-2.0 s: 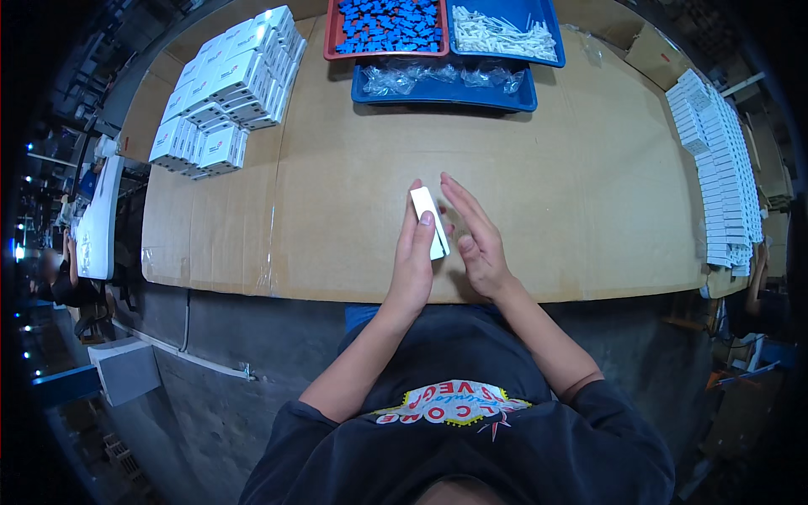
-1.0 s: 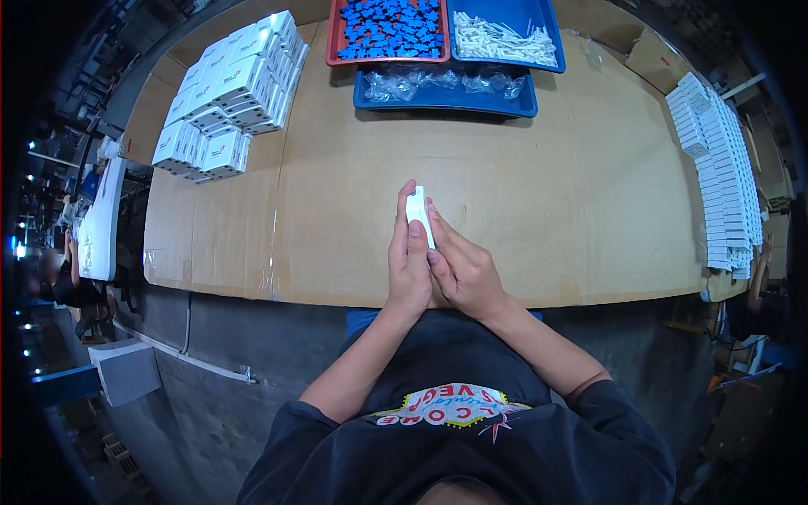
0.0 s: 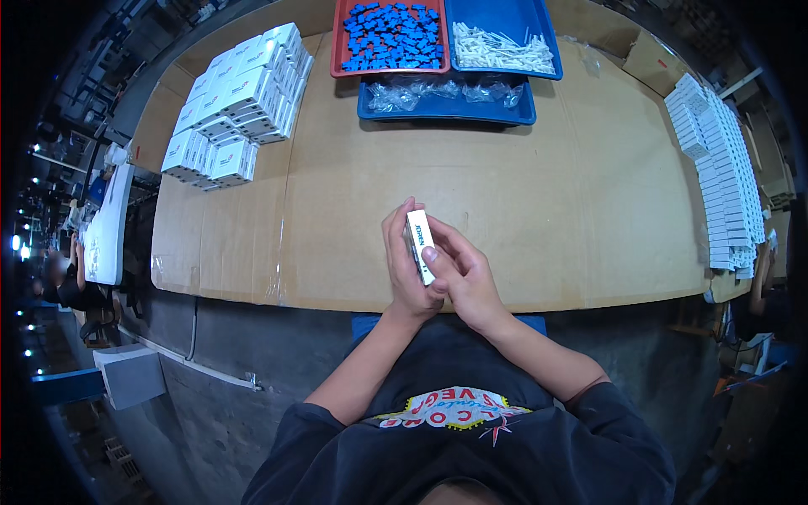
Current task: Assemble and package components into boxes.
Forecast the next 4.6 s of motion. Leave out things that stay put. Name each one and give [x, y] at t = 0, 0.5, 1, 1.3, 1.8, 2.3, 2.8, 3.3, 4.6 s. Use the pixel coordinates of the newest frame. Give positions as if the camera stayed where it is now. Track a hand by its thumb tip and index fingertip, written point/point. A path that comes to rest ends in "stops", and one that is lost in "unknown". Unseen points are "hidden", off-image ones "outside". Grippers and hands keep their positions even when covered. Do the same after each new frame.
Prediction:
white plastic box base: [419, 245] [414, 255] [408, 261] [405, 264] [408, 266] [417, 234] [432, 255] [452, 232] [413, 234]
white square box cover: [428, 239] [424, 249] [420, 254] [417, 255] [419, 255] [429, 233] [449, 260] [464, 232] [425, 236]
left hand: [437, 270]/[407, 201] [414, 276]/[404, 216] [408, 283]/[400, 219] [407, 292]/[398, 223] [410, 296]/[401, 225] [425, 267]/[396, 196] [416, 232]/[457, 228] [457, 255]/[432, 204] [410, 234]/[432, 235]
right hand: [424, 255]/[422, 218] [424, 261]/[419, 226] [423, 265]/[414, 232] [421, 269]/[412, 233] [424, 271]/[416, 233] [443, 252]/[428, 221] [436, 301]/[440, 229] [503, 250]/[450, 200] [439, 261]/[436, 230]

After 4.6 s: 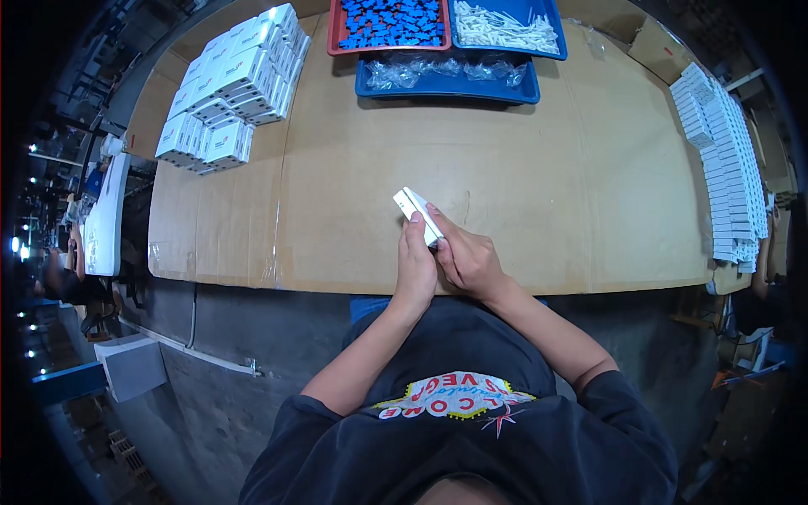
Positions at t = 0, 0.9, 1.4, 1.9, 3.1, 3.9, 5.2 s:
white plastic box base: [413, 213] [436, 216] [416, 206] [412, 210] [417, 233] [423, 232] [417, 228]
white square box cover: [425, 216] [448, 214] [427, 209] [423, 214] [428, 224] [442, 233] [439, 235]
left hand: [410, 214]/[433, 215] [445, 235]/[422, 167] [397, 206]/[412, 173] [410, 218]/[405, 176] [415, 251]/[406, 194] [401, 205]/[443, 201] [414, 232]/[439, 215]
right hand: [439, 242]/[436, 210] [443, 218]/[433, 203] [424, 242]/[433, 197] [431, 238]/[430, 199] [430, 234]/[416, 209] [440, 275]/[434, 208] [455, 275]/[447, 232]

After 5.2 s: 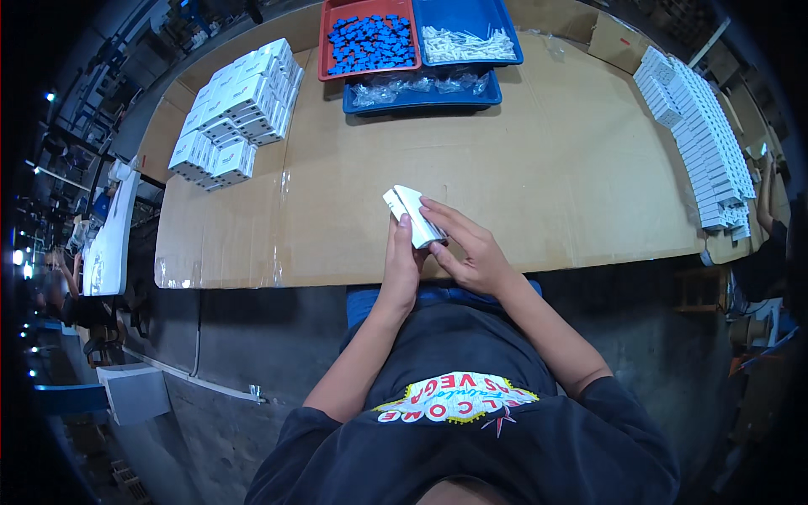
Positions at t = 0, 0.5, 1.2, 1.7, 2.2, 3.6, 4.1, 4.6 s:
white plastic box base: [399, 211] [398, 217] [403, 217] [431, 216] [454, 224] [442, 208] [449, 178] [421, 183]
white square box cover: [419, 216] [414, 219] [415, 218] [442, 216] [465, 220] [453, 205] [460, 177] [430, 182]
left hand: [397, 214]/[420, 205] [404, 220]/[416, 202] [404, 219]/[422, 210] [446, 239]/[410, 179] [479, 258]/[443, 185] [439, 221]/[438, 177] [446, 196]/[425, 148] [432, 191]/[405, 150]
right hand: [436, 250]/[425, 209] [431, 248]/[422, 209] [431, 245]/[424, 211] [463, 224]/[451, 201] [470, 226]/[456, 209] [447, 222]/[444, 191] [451, 206]/[461, 157] [438, 190]/[435, 170]

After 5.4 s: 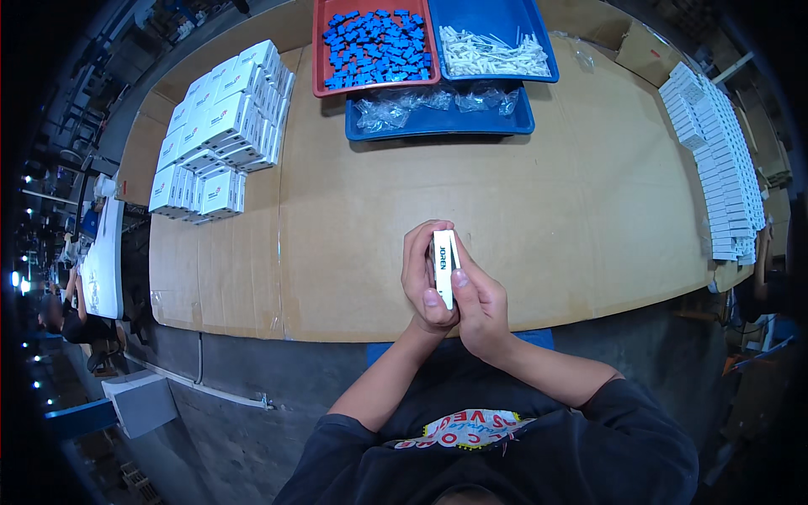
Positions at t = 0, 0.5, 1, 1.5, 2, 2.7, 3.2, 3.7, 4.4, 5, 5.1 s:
white plastic box base: [443, 266] [433, 241] [430, 258] [432, 259] [439, 238] [408, 236] [412, 241] [402, 239] [408, 244] [399, 253] [402, 257]
white square box cover: [453, 258] [446, 238] [448, 259] [449, 261] [451, 236] [424, 240] [426, 246] [419, 242] [417, 244] [414, 253] [416, 255]
left hand: [438, 288]/[436, 222] [438, 275]/[414, 203] [405, 228]/[449, 218] [414, 234]/[454, 227] [439, 242]/[440, 216] [407, 233]/[435, 232] [410, 240]/[437, 245] [406, 240]/[417, 226] [384, 238]/[401, 208] [376, 261]/[392, 212] [382, 264]/[392, 211]
right hand: [455, 274]/[451, 236] [463, 250]/[448, 221] [447, 289]/[435, 227] [438, 295]/[437, 235] [477, 242]/[443, 206] [442, 264]/[432, 231] [444, 267]/[434, 237] [445, 265]/[429, 234] [421, 271]/[425, 236] [427, 279]/[423, 244] [428, 281]/[423, 245]

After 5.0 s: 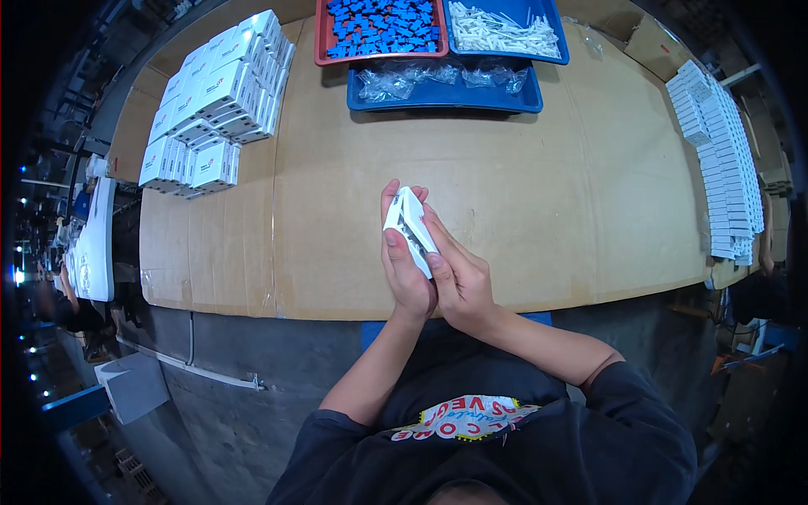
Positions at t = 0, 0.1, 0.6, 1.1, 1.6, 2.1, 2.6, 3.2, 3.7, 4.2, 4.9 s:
white plastic box base: [401, 227] [404, 232] [430, 226] [418, 245] [412, 244] [417, 231] [430, 257] [410, 226] [404, 240] [411, 234] [411, 234]
white square box cover: [418, 227] [420, 230] [439, 219] [428, 236] [425, 232] [430, 223] [449, 249] [472, 182] [486, 240] [483, 245] [473, 227]
left hand: [378, 234]/[395, 184] [384, 237]/[395, 184] [444, 251]/[402, 178] [415, 264]/[408, 201] [403, 256]/[406, 199] [393, 209]/[418, 188] [408, 226]/[447, 217] [405, 230]/[391, 196] [413, 286]/[404, 252] [426, 288]/[422, 253] [421, 262]/[415, 239]
right hand: [430, 255]/[427, 219] [432, 258]/[427, 220] [439, 226]/[433, 207] [426, 245]/[421, 212] [428, 239]/[414, 213] [431, 267]/[438, 196] [437, 287]/[432, 225] [477, 198]/[490, 184] [491, 271]/[485, 248] [483, 276]/[479, 252] [463, 98]/[472, 89]

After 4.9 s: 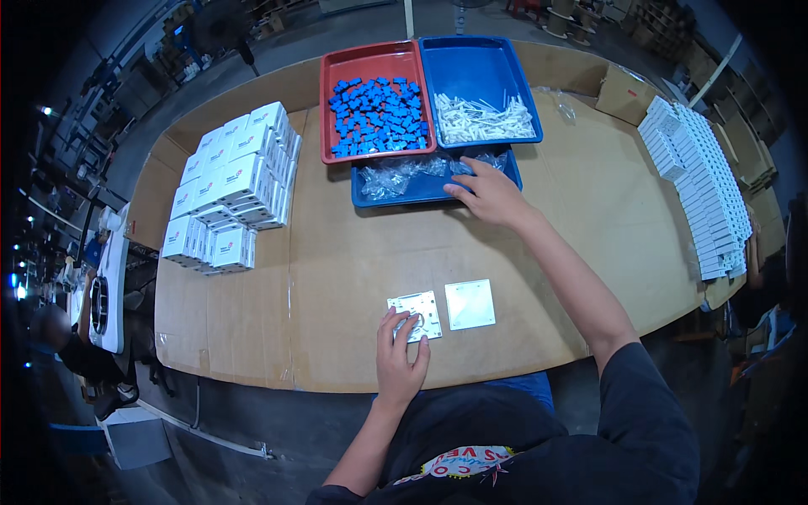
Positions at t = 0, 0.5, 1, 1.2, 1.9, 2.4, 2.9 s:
small clear plastic parts bag: hidden [468, 165] [442, 300] [422, 301] [416, 310] [422, 316] [419, 323]
left hand: [423, 340]/[416, 320] [415, 339]/[408, 320] [430, 294]/[447, 288] [407, 296]/[426, 288] [390, 299]/[404, 287] [432, 310]/[429, 297] [434, 319]/[433, 309]
right hand: [450, 190]/[458, 178] [474, 171]/[471, 168] [451, 300]/[447, 265] [453, 300]/[451, 262] [431, 310]/[429, 301] [447, 311]/[432, 297] [437, 322]/[432, 313]

